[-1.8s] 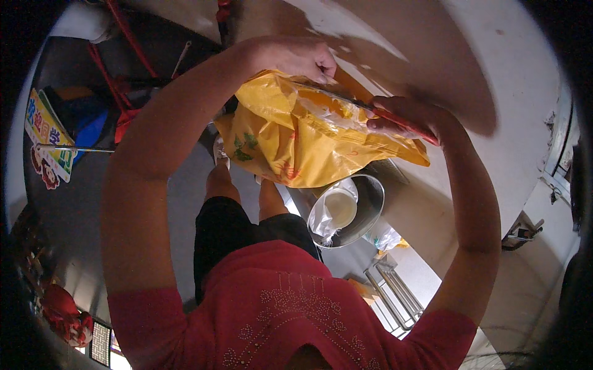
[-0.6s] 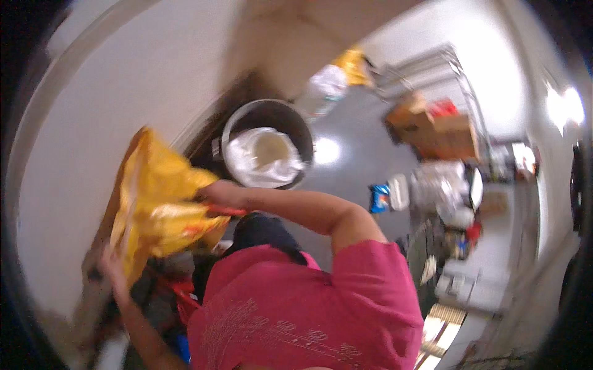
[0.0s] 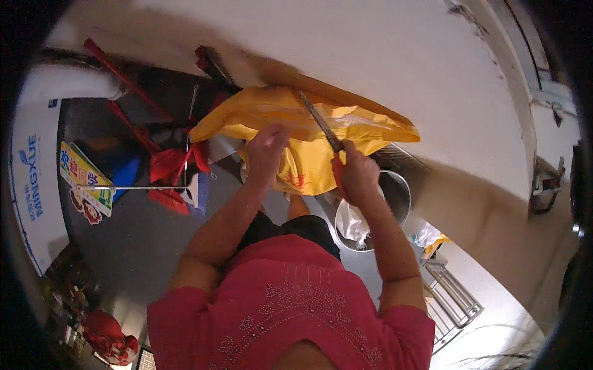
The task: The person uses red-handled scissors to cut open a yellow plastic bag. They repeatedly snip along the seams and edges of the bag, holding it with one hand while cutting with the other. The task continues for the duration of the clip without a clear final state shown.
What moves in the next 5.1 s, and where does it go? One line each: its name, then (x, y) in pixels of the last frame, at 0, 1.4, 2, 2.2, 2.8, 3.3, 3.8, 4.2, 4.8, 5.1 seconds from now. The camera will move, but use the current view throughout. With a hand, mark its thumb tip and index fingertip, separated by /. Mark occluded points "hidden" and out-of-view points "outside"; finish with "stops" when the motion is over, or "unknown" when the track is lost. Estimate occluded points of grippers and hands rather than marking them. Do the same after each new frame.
yellow plastic bag: (304, 129) (290, 135) (287, 132) (289, 130) (285, 132) (287, 134) (287, 132) (292, 130) (302, 130) (313, 132)
red-handled scissors: (335, 146) (282, 111) (292, 100) (295, 110) (289, 92) (274, 109) (289, 97) (288, 101) (337, 159) (324, 167)
left hand: (282, 129)/(283, 128) (285, 137)/(283, 126) (286, 139)/(282, 123) (286, 138)/(284, 122) (286, 137)/(281, 121) (287, 136)/(284, 121) (286, 134)/(281, 127) (287, 134)/(284, 122) (264, 122)/(270, 112) (273, 108)/(270, 114)
right hand: (335, 163)/(345, 152) (285, 120)/(283, 103) (299, 120)/(288, 96) (301, 127)/(294, 102) (292, 113)/(284, 92) (284, 122)/(274, 108) (294, 113)/(288, 96) (296, 117)/(288, 98) (326, 182)/(337, 163) (316, 188)/(322, 170)

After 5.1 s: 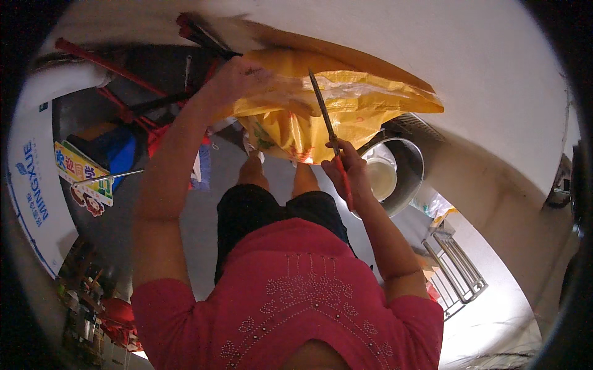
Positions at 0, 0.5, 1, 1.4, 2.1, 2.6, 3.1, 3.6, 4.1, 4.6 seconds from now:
yellow plastic bag: (320, 105) (314, 107) (312, 106) (290, 102) (282, 103) (297, 102) (299, 100) (301, 100) stops
red-handled scissors: (334, 142) (323, 170) (322, 166) (324, 155) (312, 138) (333, 135) (317, 154) (311, 153) stops
left hand: (271, 78)/(268, 85) (275, 62)/(262, 71) (271, 60)/(264, 67) (192, 129)/(205, 138) (225, 105)/(222, 97) (260, 98)/(257, 86) (264, 97)/(253, 81) (268, 104)/(256, 84) stops
right hand: (325, 166)/(331, 146) (323, 186)/(328, 168) (325, 181)/(330, 165) (323, 175)/(326, 153) (323, 153)/(324, 135) (335, 156)/(340, 132) (325, 174)/(328, 156) (312, 171)/(322, 151) stops

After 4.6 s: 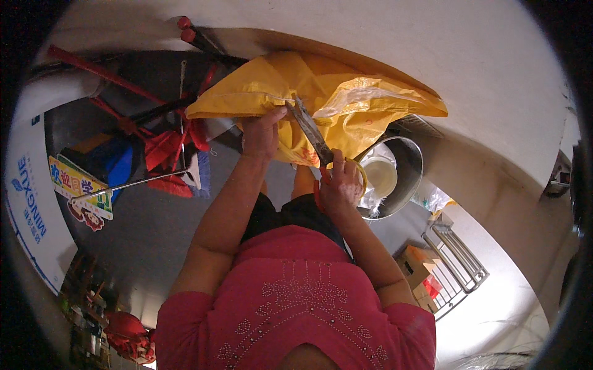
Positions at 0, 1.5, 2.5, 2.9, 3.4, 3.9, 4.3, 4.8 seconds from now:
red-handled scissors: (323, 154) (325, 156) (322, 159) (313, 154) (312, 151) (338, 117) (330, 167) (326, 133)
left hand: (283, 108)/(271, 90) (288, 114)/(280, 95) (292, 117)/(283, 99) (292, 112)/(286, 96) (285, 107)/(283, 98) (284, 120)/(278, 99) (276, 116)/(270, 93) (274, 120)/(268, 99)
right hand: (325, 170)/(336, 151) (328, 174)/(337, 154) (320, 177)/(335, 157) (309, 171)/(325, 154) (307, 165)/(319, 150) (333, 134)/(348, 117) (321, 182)/(332, 168) (311, 148)/(327, 132)

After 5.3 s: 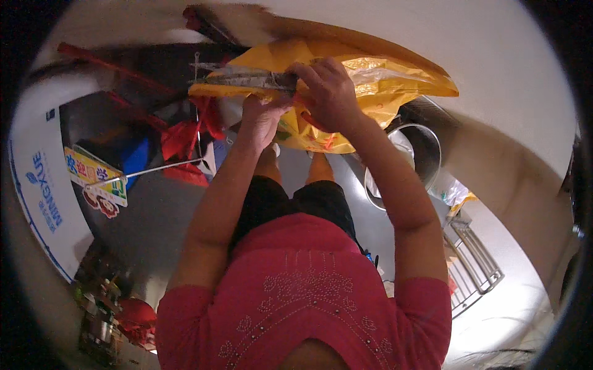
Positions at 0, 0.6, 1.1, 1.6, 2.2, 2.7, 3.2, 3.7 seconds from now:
yellow plastic bag: (335, 92) (315, 102) (316, 97) (313, 96) (313, 94) (312, 97) (320, 93) (323, 89)
red-handled scissors: (281, 81) (289, 74) (302, 54) (276, 48) (282, 35) (249, 50) (273, 73) (325, 142)
left hand: (290, 98)/(282, 76) (288, 90)/(285, 73) (288, 95)/(287, 81) (282, 88)/(286, 78) (280, 92)/(279, 85) (273, 81)/(275, 75) (256, 85)/(260, 82) (268, 98)/(264, 85)
right hand: (297, 95)/(291, 71) (304, 85)/(291, 65) (295, 73)/(286, 50) (271, 37)/(264, 37) (284, 40)/(270, 25) (260, 50)/(250, 43) (289, 87)/(278, 69) (325, 162)/(335, 138)

